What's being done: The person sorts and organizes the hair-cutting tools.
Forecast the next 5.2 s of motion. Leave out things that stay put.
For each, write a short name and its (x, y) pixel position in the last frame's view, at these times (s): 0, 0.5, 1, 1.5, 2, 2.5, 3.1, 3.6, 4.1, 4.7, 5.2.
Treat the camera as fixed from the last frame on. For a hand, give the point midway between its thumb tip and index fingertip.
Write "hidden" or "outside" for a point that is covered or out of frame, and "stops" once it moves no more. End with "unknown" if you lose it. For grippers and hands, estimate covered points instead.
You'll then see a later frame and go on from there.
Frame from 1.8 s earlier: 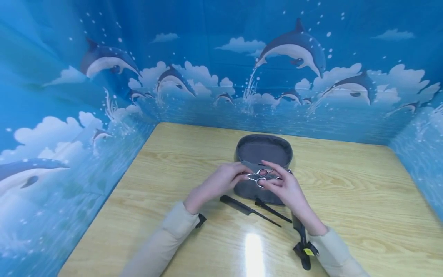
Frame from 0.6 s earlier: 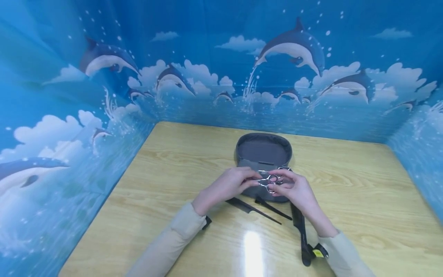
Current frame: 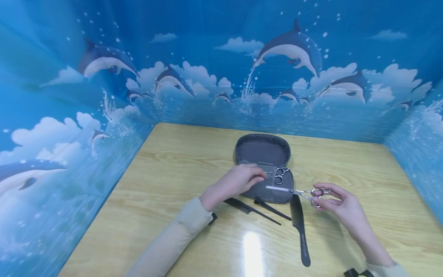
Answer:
silver thinning scissors: (296, 192) (312, 197) (307, 199) (299, 196) (282, 192) (281, 192) (275, 192) (270, 192) (269, 192) (268, 194) (263, 193)
left hand: (265, 179) (275, 191) (273, 189) (275, 188) (274, 188) (275, 188) (277, 187) (276, 188) (277, 187) (276, 190) (270, 175)
right hand: (312, 193) (325, 199) (320, 200) (311, 197) (296, 192) (294, 192) (290, 191) (285, 188) (284, 186) (291, 181) (293, 170)

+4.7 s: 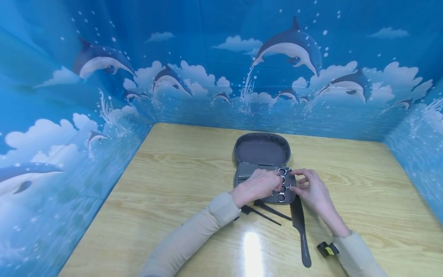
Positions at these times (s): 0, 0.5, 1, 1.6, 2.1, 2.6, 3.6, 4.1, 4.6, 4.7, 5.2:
black rat-tail comb: (251, 209) (251, 209) (251, 209) (251, 209) (251, 209) (251, 209) (249, 208) (246, 210) (240, 197) (239, 195) (243, 203)
left hand: (276, 191) (269, 175) (234, 168) (234, 175) (232, 175) (229, 178) (222, 201) (223, 195) (224, 174) (227, 170) (245, 172)
right hand: (291, 181) (293, 170) (290, 171) (288, 173) (286, 174) (286, 174) (287, 174) (286, 174) (286, 167) (277, 167) (244, 179)

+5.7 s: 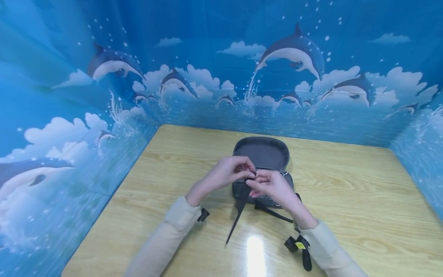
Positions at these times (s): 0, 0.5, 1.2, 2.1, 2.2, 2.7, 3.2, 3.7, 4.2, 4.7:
black rat-tail comb: (240, 207) (252, 180) (270, 151) (262, 154) (261, 154) (262, 154) (261, 154) (261, 157) stops
left hand: (254, 175) (247, 155) (237, 147) (239, 154) stops
right hand: (247, 181) (267, 159) (291, 144) (281, 148) (280, 148) (280, 147) (280, 149) (283, 150) (280, 153) (277, 157)

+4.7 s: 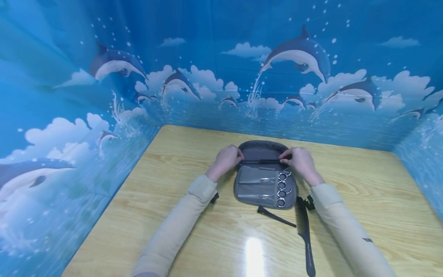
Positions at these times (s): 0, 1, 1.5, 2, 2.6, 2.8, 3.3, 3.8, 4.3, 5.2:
black wide comb with handle: (305, 235) (305, 235) (305, 235) (305, 235) (305, 236) (306, 239) (314, 243) (307, 219) (286, 175) (269, 167)
left hand: (242, 159) (242, 158) (241, 152) (240, 150) (241, 151) (241, 151) (241, 151) (241, 148) (265, 171) (252, 168)
right hand: (280, 159) (286, 157) (300, 182) (298, 205) (299, 207) (301, 209) (312, 208) (325, 195) (315, 171) (294, 162)

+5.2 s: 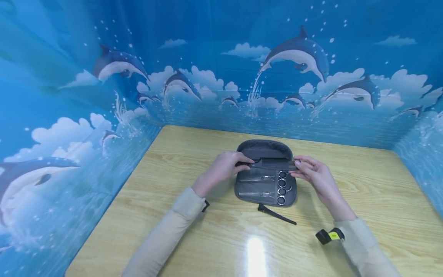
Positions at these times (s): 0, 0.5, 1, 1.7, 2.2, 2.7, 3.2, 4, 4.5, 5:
black wide comb with handle: (269, 165) (269, 151) (266, 154) (267, 156) (265, 155) (263, 156) stops
left hand: (252, 166) (252, 151) (249, 154) (254, 156) (246, 148) (239, 149) (239, 152) (240, 155) stops
right hand: (293, 160) (297, 143) (290, 154) (289, 154) (287, 142) (251, 151) (244, 156) (245, 155) (244, 154) (246, 160)

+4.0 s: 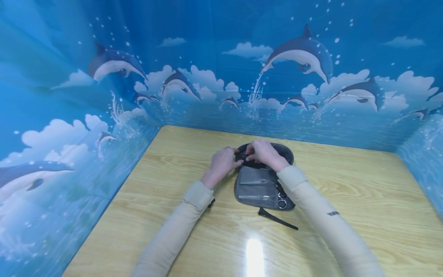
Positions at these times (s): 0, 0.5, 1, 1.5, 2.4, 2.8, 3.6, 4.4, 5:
long black hair clip: (277, 219) (277, 219) (277, 219) (277, 219) (277, 219) (277, 219) (280, 221) (278, 216) (263, 176)
left hand: (240, 157) (240, 158) (239, 159) (240, 158) (250, 155) (272, 184) (269, 220) (269, 216) (255, 179)
right hand: (246, 158) (245, 157) (246, 162) (250, 161) (284, 142) (292, 151) (291, 156) (292, 157) (280, 154)

